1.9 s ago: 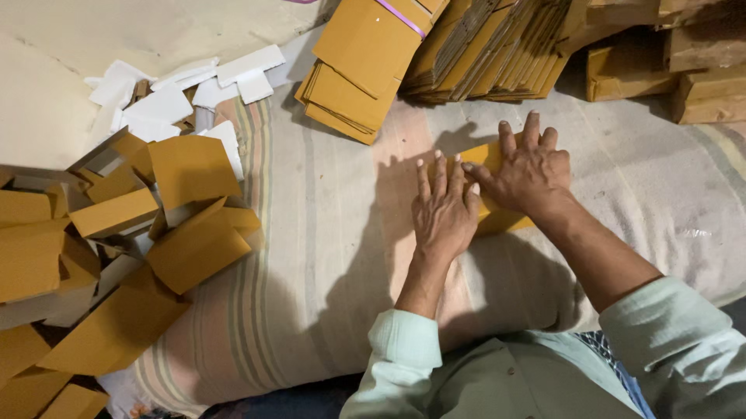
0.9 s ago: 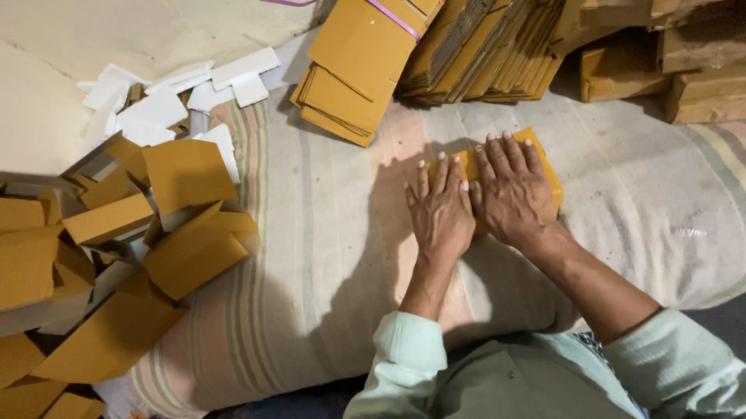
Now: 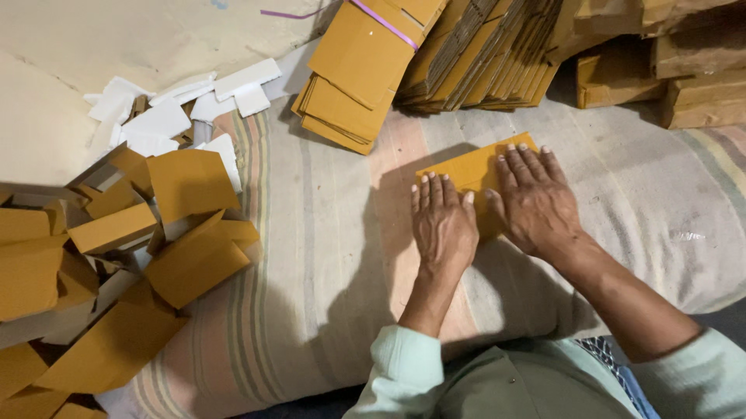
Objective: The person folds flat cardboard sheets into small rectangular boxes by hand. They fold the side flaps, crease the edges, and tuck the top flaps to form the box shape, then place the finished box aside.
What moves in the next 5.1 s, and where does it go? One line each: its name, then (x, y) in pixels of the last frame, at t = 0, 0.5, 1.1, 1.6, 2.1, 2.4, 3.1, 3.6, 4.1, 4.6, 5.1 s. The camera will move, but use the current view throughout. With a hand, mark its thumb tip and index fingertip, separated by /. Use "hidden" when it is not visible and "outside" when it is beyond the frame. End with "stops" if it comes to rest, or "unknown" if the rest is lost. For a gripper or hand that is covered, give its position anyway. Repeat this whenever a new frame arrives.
left hand: (467, 196)/(442, 177) (454, 170)/(451, 157) (450, 149)/(447, 167) (459, 148)/(443, 174) (474, 181)/(465, 153) (476, 199)/(464, 166) (485, 234)/(469, 171) (476, 199)/(477, 150) (487, 211)/(465, 176) (470, 186)/(457, 178) (468, 171)/(435, 154)
right hand: (492, 192)/(504, 156) (454, 146)/(469, 151) (463, 150)/(474, 158) (479, 142)/(505, 145) (494, 163)/(484, 141) (481, 186)/(481, 148) (493, 240)/(490, 159) (498, 226)/(498, 164) (501, 193)/(502, 162) (479, 184)/(505, 159) (487, 158)/(505, 146)

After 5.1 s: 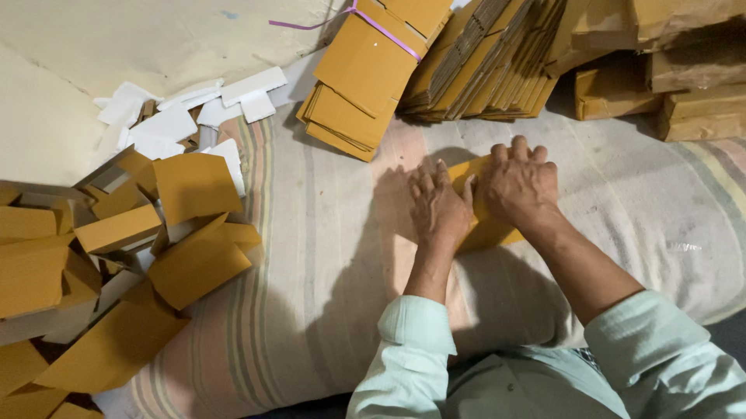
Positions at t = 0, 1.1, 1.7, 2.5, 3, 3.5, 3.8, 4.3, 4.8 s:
left hand: (469, 180)/(436, 163) (467, 183)/(431, 171) (467, 184)/(428, 177) (454, 185)/(427, 183) (445, 187)/(429, 186) (458, 192)/(428, 190) (445, 186)/(430, 185) (457, 188)/(425, 182) (467, 191)/(464, 170)
right hand: (488, 168)/(505, 156) (489, 175)/(519, 153) (482, 186)/(531, 170) (500, 176)/(524, 164) (503, 174)/(520, 161) (487, 190)/(523, 166) (498, 171)/(522, 162) (489, 175)/(520, 155) (483, 174)/(524, 171)

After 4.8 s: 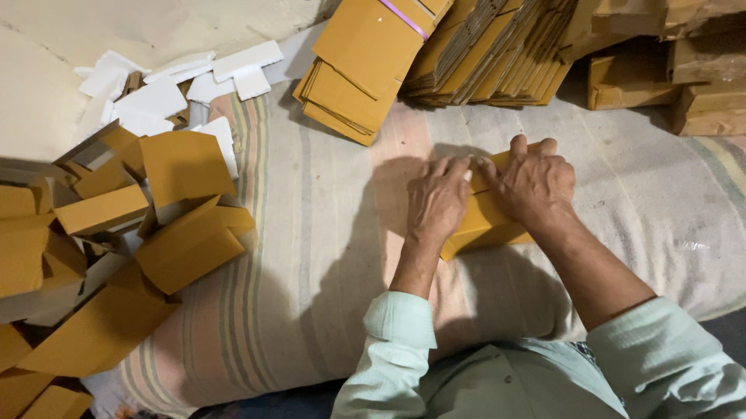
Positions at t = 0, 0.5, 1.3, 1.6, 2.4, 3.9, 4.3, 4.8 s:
left hand: (469, 179)/(466, 158) (465, 175)/(461, 164) (461, 166)/(450, 169) (462, 166)/(450, 165) (468, 174)/(447, 166) (463, 168)/(446, 172) (459, 170)/(443, 173) (481, 179)/(431, 156)
right hand: (487, 162)/(529, 160) (478, 172)/(487, 160) (475, 166)/(507, 157) (478, 180)/(499, 147) (497, 162)/(520, 146) (481, 164)/(517, 161) (490, 157)/(518, 142) (503, 167)/(511, 140)

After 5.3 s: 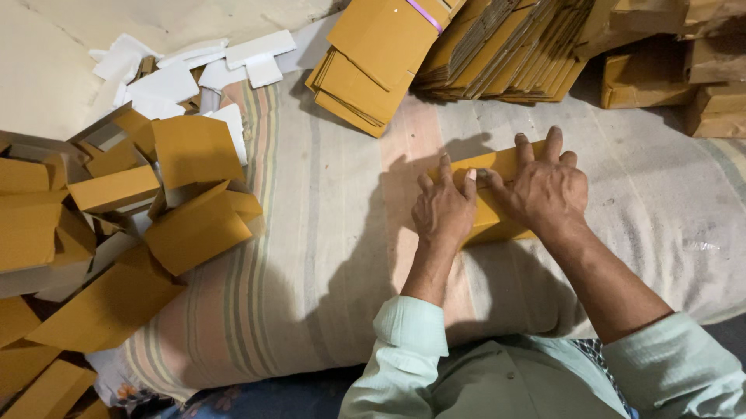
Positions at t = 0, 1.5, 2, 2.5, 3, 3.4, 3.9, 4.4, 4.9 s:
small brown cardboard box: (494, 196) (495, 195) (495, 194) (495, 193) (494, 194) (495, 193) (495, 172) (489, 194) (493, 198)
left hand: (471, 173)/(440, 155) (473, 170)/(438, 162) (461, 165)/(438, 159) (465, 167)/(440, 164) (475, 171)/(439, 163) (476, 170)/(435, 162) (467, 179)/(454, 162) (430, 205)/(441, 194) (446, 227)/(424, 190)
right hand: (495, 174)/(526, 142) (510, 160)/(529, 149) (509, 161)/(528, 147) (506, 159)/(525, 147) (499, 169)/(529, 154) (501, 160)/(533, 137) (528, 164)/(538, 141) (582, 165)/(549, 157) (565, 170)/(541, 161)

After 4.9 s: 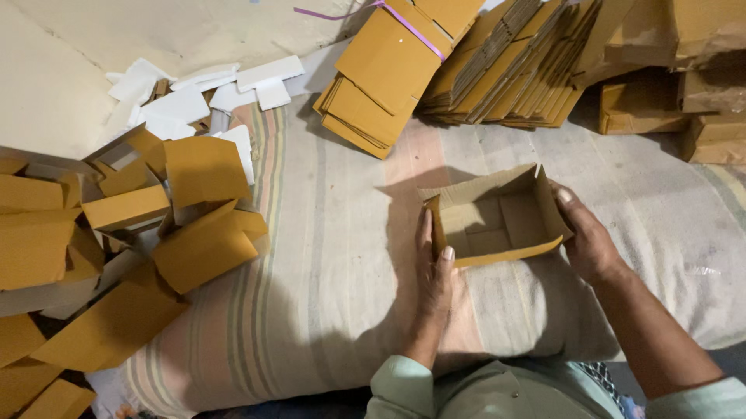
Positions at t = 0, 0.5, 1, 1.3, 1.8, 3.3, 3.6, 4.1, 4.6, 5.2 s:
left hand: (450, 248)/(427, 211) (448, 242)/(424, 208) (449, 243)/(433, 211) (452, 240)/(453, 218) (451, 220)/(449, 217) (455, 217)/(442, 197) (458, 180)/(466, 174) (483, 206)/(475, 192) (489, 234)/(476, 188) (436, 206)/(430, 206)
right hand: (566, 192)/(542, 183) (545, 185)/(534, 178) (510, 203)/(524, 184) (526, 197)/(529, 174) (532, 201)/(531, 212) (501, 244)/(536, 199) (501, 244)/(526, 203) (499, 241)/(536, 196) (503, 236)/(527, 191) (438, 198)/(454, 178)

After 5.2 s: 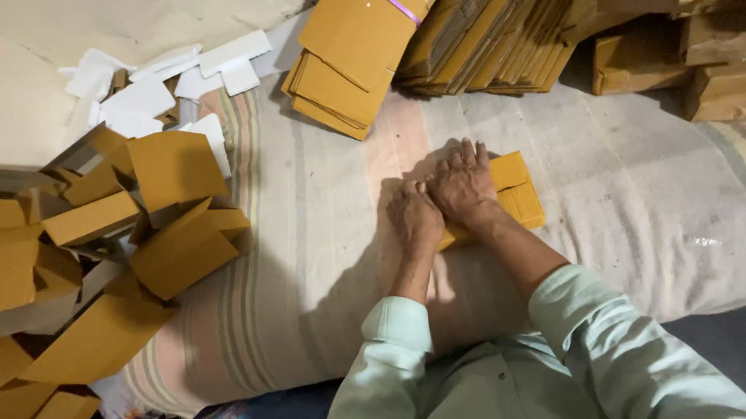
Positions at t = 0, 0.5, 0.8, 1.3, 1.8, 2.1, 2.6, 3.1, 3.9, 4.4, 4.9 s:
left hand: (424, 184)/(418, 184) (426, 178)/(415, 178) (427, 180)/(425, 169) (425, 197)/(408, 173) (433, 205)/(426, 176) (495, 242)/(473, 193) (483, 243)/(448, 182) (461, 178)/(426, 158) (464, 190)/(429, 168) (459, 192)/(424, 170) (456, 168)/(439, 178)
right hand: (425, 176)/(441, 152) (473, 168)/(488, 138) (485, 248)/(479, 166) (424, 276)/(432, 195) (485, 260)/(516, 187) (503, 243)/(501, 186) (495, 245)/(500, 182) (479, 260)/(498, 190) (476, 244)/(499, 186) (467, 172)/(495, 143) (462, 172)/(504, 151)

